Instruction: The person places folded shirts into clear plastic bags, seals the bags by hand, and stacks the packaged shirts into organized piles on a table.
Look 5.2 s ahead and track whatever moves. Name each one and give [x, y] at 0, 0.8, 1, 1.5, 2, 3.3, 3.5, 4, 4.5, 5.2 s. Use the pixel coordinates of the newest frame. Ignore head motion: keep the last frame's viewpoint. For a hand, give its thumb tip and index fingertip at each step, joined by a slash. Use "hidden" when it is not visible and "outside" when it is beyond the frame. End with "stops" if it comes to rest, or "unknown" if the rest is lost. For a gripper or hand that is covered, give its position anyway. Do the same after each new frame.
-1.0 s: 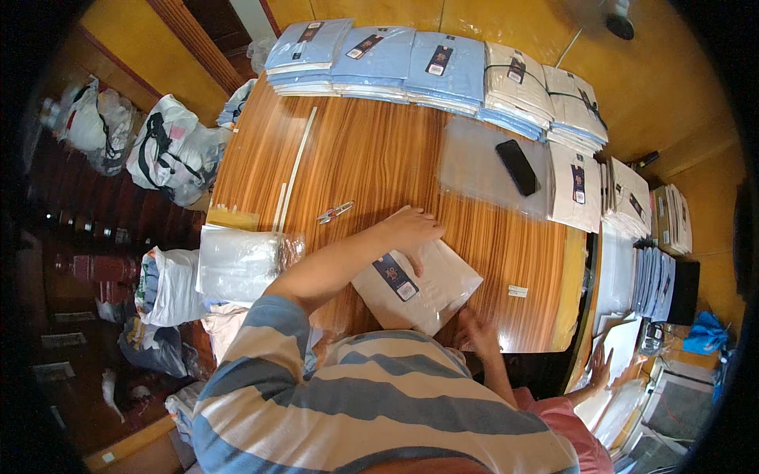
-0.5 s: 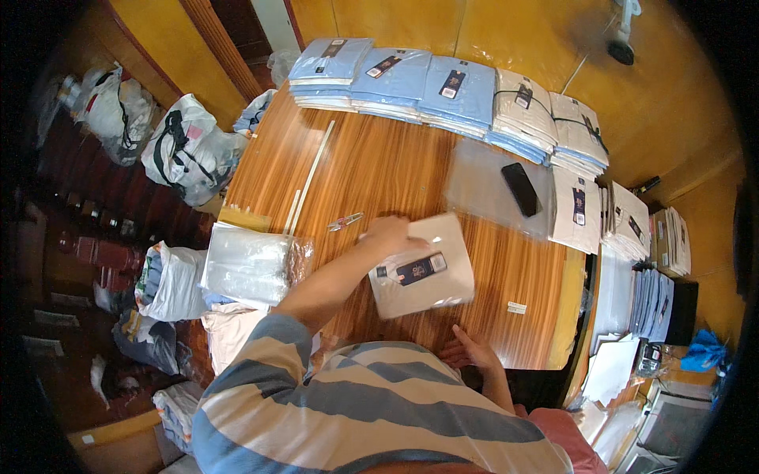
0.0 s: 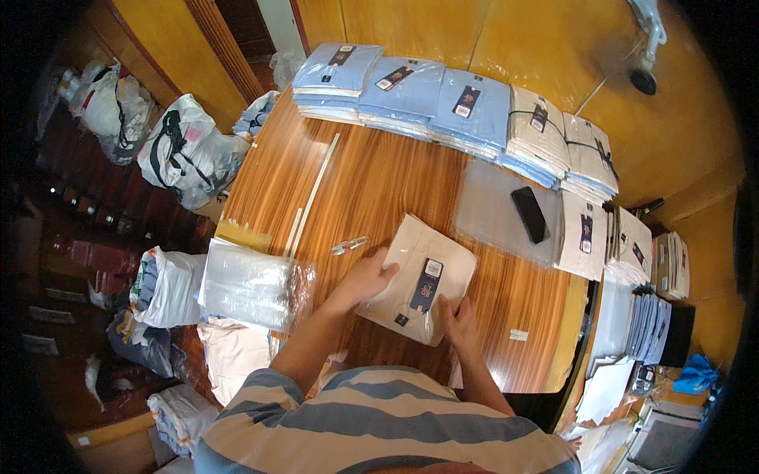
beige shirt in clear bag: [417, 280] [402, 82] stops
beige shirt in clear bag: [582, 236] [582, 236] [582, 236] [582, 236] [579, 237] [459, 317] [433, 321] [457, 314] [422, 322] [425, 303]
beige shirt in clear bag: hidden hidden hidden hidden hidden hidden hidden [388, 317] [386, 297] [384, 269]
left hand: [398, 267]/[389, 258] [288, 59]/[279, 58] [308, 67]/[309, 68] [289, 67]/[281, 64] [328, 166]/[322, 149] [387, 274]/[422, 278] [378, 293]/[402, 297] [367, 286]/[389, 292] [464, 260]/[465, 257] [389, 313]/[378, 302]
right hand: [443, 300]/[455, 298] [431, 79]/[456, 81] [432, 75]/[447, 75] [467, 194]/[474, 187] [581, 270]/[573, 275] [491, 321]/[489, 306] [486, 309]/[485, 301] [492, 316]/[498, 312] [449, 301]/[455, 284] [455, 285]/[459, 273]

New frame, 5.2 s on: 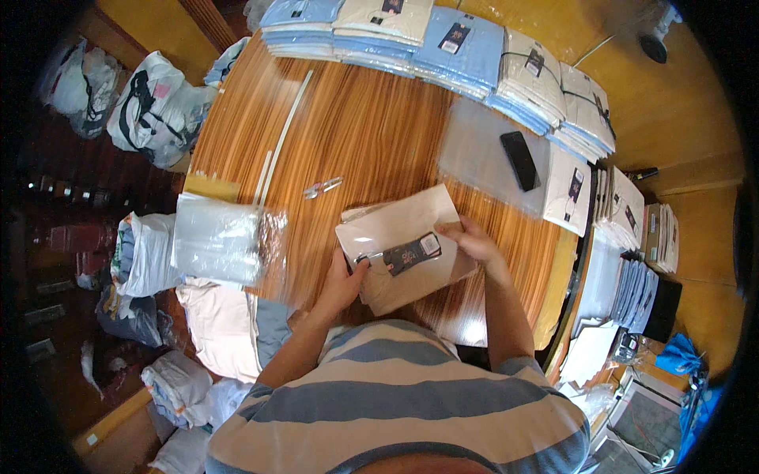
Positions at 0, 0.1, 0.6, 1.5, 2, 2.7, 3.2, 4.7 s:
beige shirt in clear bag: [406, 249] [414, 224] [476, 55] [467, 29] [473, 32] stops
beige shirt in clear bag: [362, 212] [366, 190] hidden hidden hidden hidden hidden hidden
beige shirt in clear bag: [569, 190] [569, 190] [569, 190] [569, 190] [569, 190] [606, 237] [411, 153] [314, 9]
left hand: [367, 260]/[356, 248] [373, 243]/[364, 228] [475, 81]/[459, 72] [422, 84]/[428, 83] [399, 222]/[404, 218] [446, 258]/[454, 255] [365, 159]/[366, 140] [257, 26]/[254, 11]
right hand: [439, 230]/[443, 218] [451, 198]/[453, 185] [477, 12]/[484, 6] [481, 71]/[483, 39] [566, 230]/[564, 236] [611, 230]/[614, 231] [490, 221]/[480, 183] [324, 31]/[337, 25]

